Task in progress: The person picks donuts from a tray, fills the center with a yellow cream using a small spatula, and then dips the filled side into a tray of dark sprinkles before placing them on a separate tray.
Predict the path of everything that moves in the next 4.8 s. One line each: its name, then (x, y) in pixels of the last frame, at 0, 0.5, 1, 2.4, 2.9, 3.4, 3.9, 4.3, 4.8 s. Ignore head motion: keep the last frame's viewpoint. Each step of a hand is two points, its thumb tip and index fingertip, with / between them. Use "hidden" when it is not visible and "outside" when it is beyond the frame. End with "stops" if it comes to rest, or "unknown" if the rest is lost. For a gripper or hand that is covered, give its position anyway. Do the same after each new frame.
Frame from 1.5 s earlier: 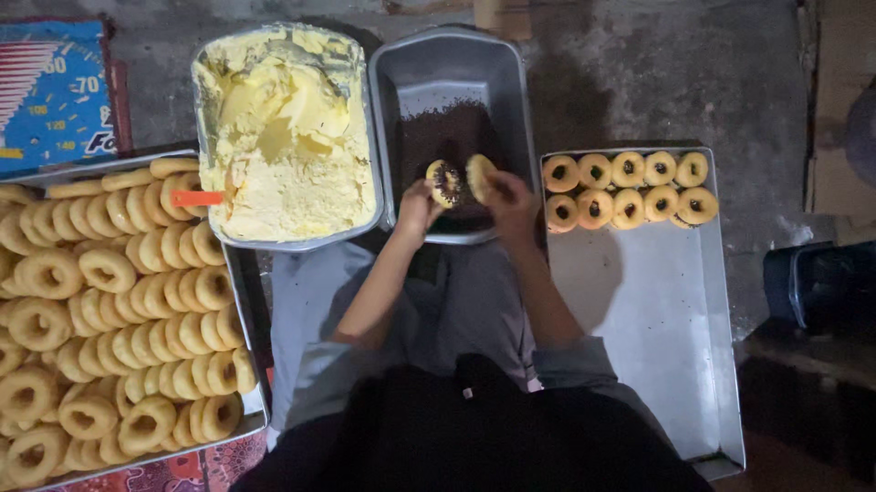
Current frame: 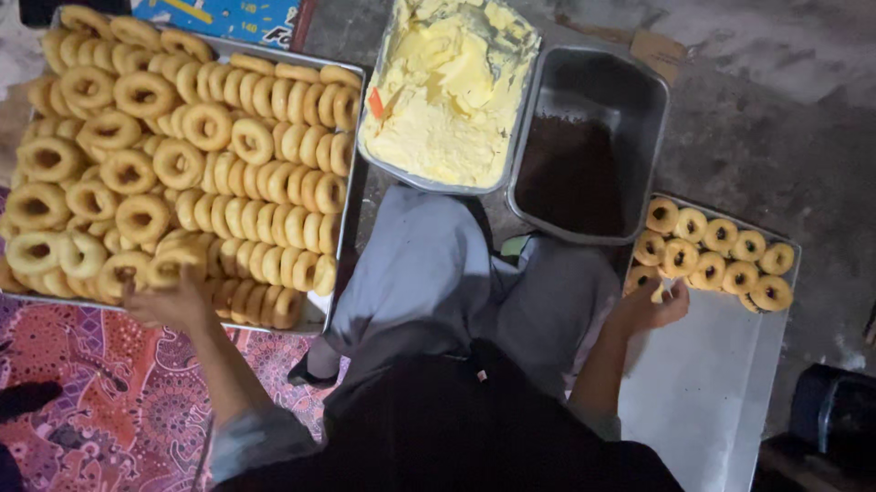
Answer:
golden ring donut: (178, 260) (424, 232) (440, 227) (423, 194) (568, 214) (566, 179) (671, 258) (682, 307) (672, 308)
golden ring donut: (125, 273) (395, 243) (422, 236) (417, 206) (531, 197) (570, 183) (683, 263) hidden hidden
golden ring donut: (181, 249) (181, 249) (181, 249) (181, 249) (181, 249) (181, 249) (181, 249) (181, 249) (205, 231)
left hand: (192, 263)/(147, 273) (388, 239)/(380, 229) (401, 217)/(427, 215) (402, 208)/(417, 194) (518, 196)/(524, 189) (552, 179)/(566, 178) (530, 187)/(527, 160) (274, 259)/(266, 259) (186, 224)/(153, 236)
right hand: (659, 277)/(682, 283) (439, 233)/(439, 215) (447, 217)/(452, 201) (443, 203)/(441, 187) (575, 207)/(576, 199) (600, 196)/(616, 183) (694, 264)/(692, 255) (702, 281)/(708, 292) (696, 286)/(719, 299)

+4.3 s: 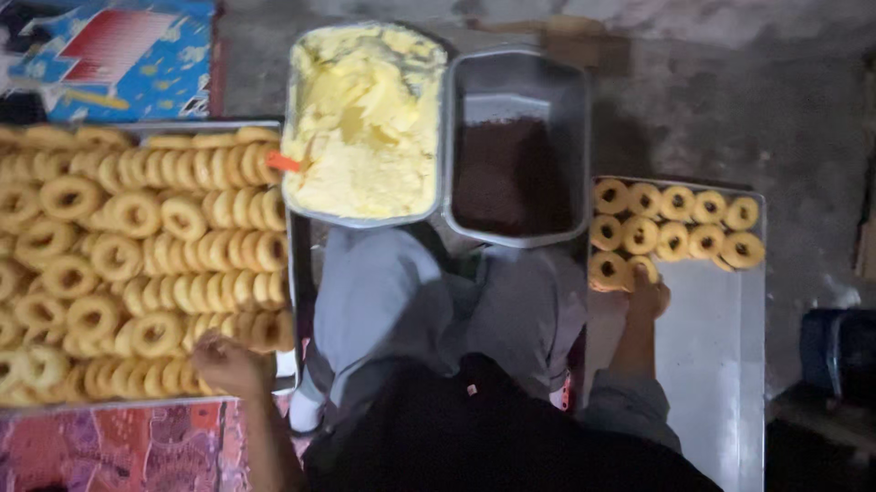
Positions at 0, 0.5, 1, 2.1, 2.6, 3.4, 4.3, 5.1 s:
golden ring donut: (156, 333) (144, 317) (275, 267) (341, 216) (374, 192) (513, 204) (608, 221) (654, 280)
golden ring donut: (92, 320) (75, 339) (234, 267) (330, 256) (326, 253) (462, 207) (610, 229) hidden
left hand: (211, 332)/(204, 333) (119, 318)/(89, 337) (259, 268)/(211, 276) (301, 250)/(327, 237) (307, 254)/(326, 236) (452, 206)/(458, 199) (484, 207)/(473, 176) (190, 216)/(140, 236)
right hand: (645, 247)/(657, 255) (632, 258)/(658, 265) (424, 270)/(425, 247) (351, 240)/(337, 226) (354, 228)/(349, 222) (510, 203)/(512, 195) (623, 226)/(615, 215) (671, 264)/(690, 283)

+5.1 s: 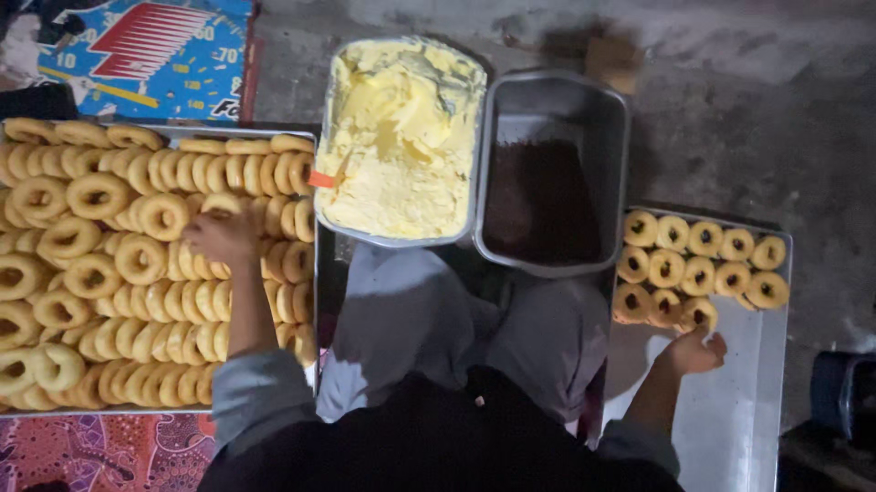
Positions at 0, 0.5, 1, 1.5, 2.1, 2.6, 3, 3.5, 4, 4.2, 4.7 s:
pale golden ring donut: (222, 210) (213, 201) (441, 272) (394, 223) (399, 209) (436, 227) (574, 216) (555, 199) (740, 314) (740, 339) (742, 333)
golden ring donut: (163, 216) (186, 217) (418, 301) (371, 257) (377, 252) (418, 249) (544, 217) (558, 206) (741, 321) hidden hidden
left hand: (239, 202)/(191, 217) (234, 224)/(207, 206) (398, 291)/(406, 273) (344, 243)/(372, 236) (352, 239)/(376, 229) (402, 244)/(417, 225) (530, 226)/(525, 219) (524, 197)/(540, 192) (467, 217)/(466, 200) (340, 255)/(336, 248) (94, 362)/(76, 411)
right hand: (723, 305)/(740, 326) (562, 282)/(567, 272) (453, 283)/(452, 263) (394, 241)/(387, 221) (407, 234)/(397, 219) (448, 245)/(446, 228) (577, 222)/(574, 214) (578, 215)/(593, 196) (753, 318)/(745, 305) (759, 326)/(753, 318) (761, 318)/(790, 349)

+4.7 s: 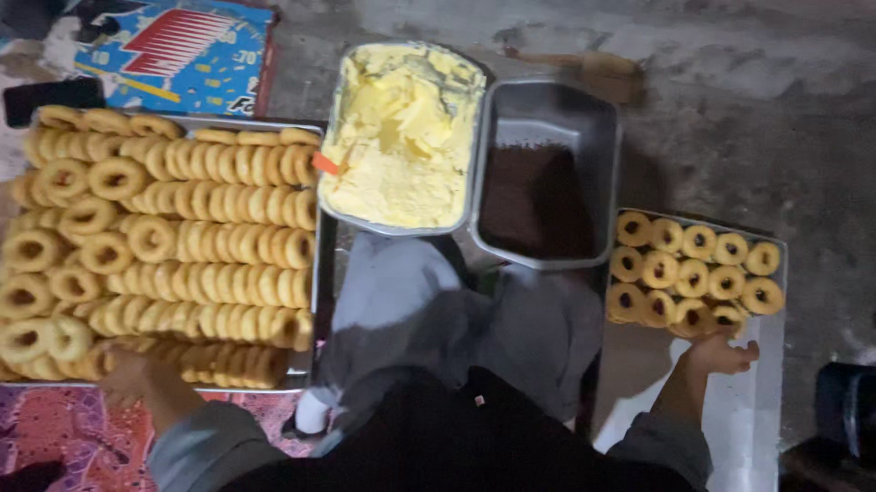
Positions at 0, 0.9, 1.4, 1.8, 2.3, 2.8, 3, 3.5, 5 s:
pale ring donut: (66, 339) (142, 308) (180, 292) (184, 309) stops
pale ring donut: (25, 340) outside (135, 321) (140, 325) (147, 329) (154, 333) stops
golden ring donut: (30, 251) (30, 251) (30, 251) (30, 251) (30, 251) (36, 238) (75, 235) (352, 290) (362, 246)
golden ring donut: (86, 216) (86, 216) (86, 216) (86, 216) (86, 216) (86, 216) (100, 250) (362, 271) (363, 215)
golden ring donut: (73, 284) (73, 284) (135, 283) (254, 249) stops
golden ring donut: (152, 238) (152, 238) (152, 238) (149, 221) (160, 247) (237, 262) stops
golden ring donut: (116, 178) (116, 178) (116, 178) (116, 178) (149, 198) (211, 227) stops
golden ring donut: (63, 178) (63, 178) (63, 178) (63, 178) (96, 181) (191, 268) stops
golden ring donut: (105, 253) (105, 253) (105, 253) (95, 251) (168, 265) stops
browned ring donut: (23, 297) (1, 291) hidden hidden hidden (144, 294) stops
left hand: (99, 343)/(79, 391) (85, 286)/(16, 294) (222, 307)/(183, 295) (122, 209)/(79, 201) (141, 199)/(98, 185) (51, 228)/(3, 243) (73, 238)/(45, 240) (342, 289)/(331, 258) (331, 239)/(358, 227)
right hand: (741, 306)/(770, 336) (631, 299)/(656, 304) (616, 285)/(634, 281) (603, 276)/(620, 276) (592, 280)/(606, 284) (588, 288)/(595, 280) (588, 290)/(595, 282) (402, 278)/(399, 251) (382, 231)/(374, 215)

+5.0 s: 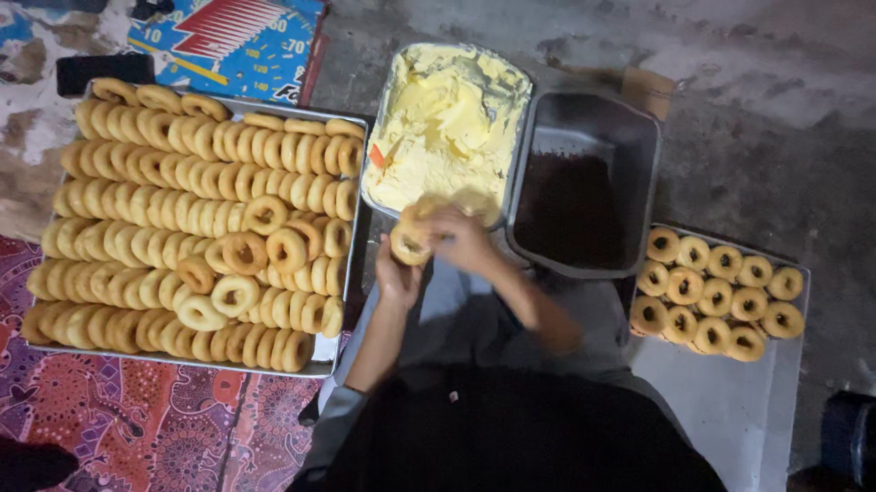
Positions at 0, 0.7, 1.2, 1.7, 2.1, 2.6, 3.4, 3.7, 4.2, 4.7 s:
golden ring donut: (409, 243) (550, 223) (609, 202) (748, 297) hidden hidden hidden hidden hidden hidden
golden ring donut: (428, 212) (577, 233) (572, 205) (707, 296) (768, 365) (774, 353) stops
golden ring donut: (304, 239) (304, 239) (304, 239) (304, 239) (304, 239) (304, 239) (450, 252) (422, 272) (409, 221) (431, 197)
golden ring donut: (286, 250) (286, 250) (286, 250) (286, 250) (286, 250) (272, 247) (380, 272) (399, 272) (395, 248) (407, 243)
left hand: (381, 235)/(408, 225) (510, 228)/(515, 219) (542, 205)/(554, 204) (574, 221)/(566, 187) (448, 268)/(449, 257) (264, 246)/(232, 242) (391, 273)/(391, 260) (406, 272)/(401, 260) (369, 242)/(394, 231) (381, 238)/(403, 226)
right hand: (437, 230)/(431, 213) (573, 230)/(576, 224) (590, 222)/(599, 207) (704, 311)/(715, 295) (788, 364)/(772, 365) (813, 343)/(826, 362) (454, 252)/(450, 235) (436, 262)/(434, 253) (421, 236)/(414, 218) (437, 227)/(423, 212)

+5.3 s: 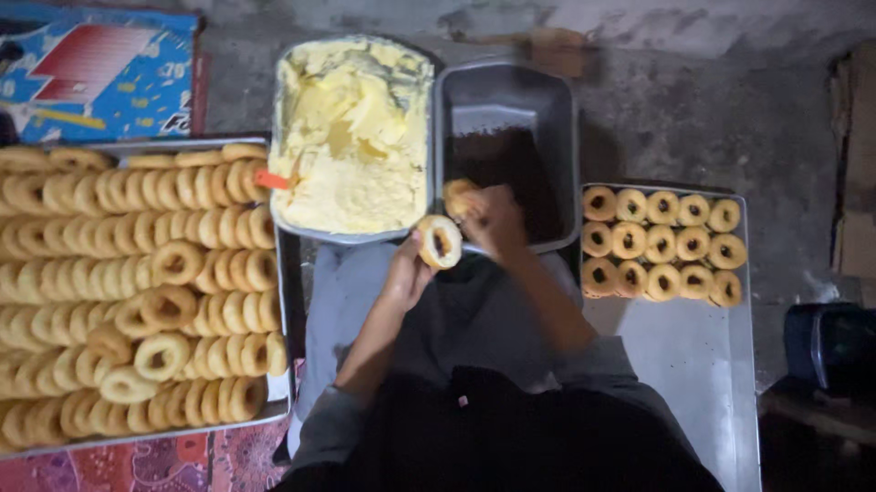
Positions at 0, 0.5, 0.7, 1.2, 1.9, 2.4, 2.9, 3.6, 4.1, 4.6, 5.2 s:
golden ring donut: (460, 198) (531, 185) (497, 181) (613, 273) (604, 307) (611, 299) (608, 307) stops
golden ring donut: (438, 242) (491, 189) (505, 186) (622, 281) hidden hidden hidden hidden hidden hidden hidden
golden ring donut: (177, 264) (177, 264) (177, 264) (177, 264) (211, 270) (214, 239) (386, 285) (356, 203) (350, 187) (335, 239) (541, 186)
golden ring donut: (168, 307) (168, 307) (168, 307) (168, 307) hidden hidden (356, 309) (334, 271) (325, 251) (333, 256) (509, 190)
left hand: (418, 231)/(435, 226) (480, 191)/(485, 187) (477, 189)/(492, 185) (430, 208)/(429, 186) (182, 263)/(163, 267) (218, 238)/(188, 241) (359, 305)/(354, 278) (308, 267)/(328, 255) (301, 254)/(324, 242) (313, 256)/(333, 233) (500, 203)/(493, 198)
right hand: (468, 218)/(465, 203) (541, 197)/(539, 177) (527, 196)/(535, 177) (612, 284)/(616, 273) (582, 320)/(595, 302) (620, 293)/(622, 298) (428, 306)/(432, 262) (364, 215)/(364, 194) (349, 215)/(338, 201) (363, 249)/(353, 240) (549, 195)/(544, 189)

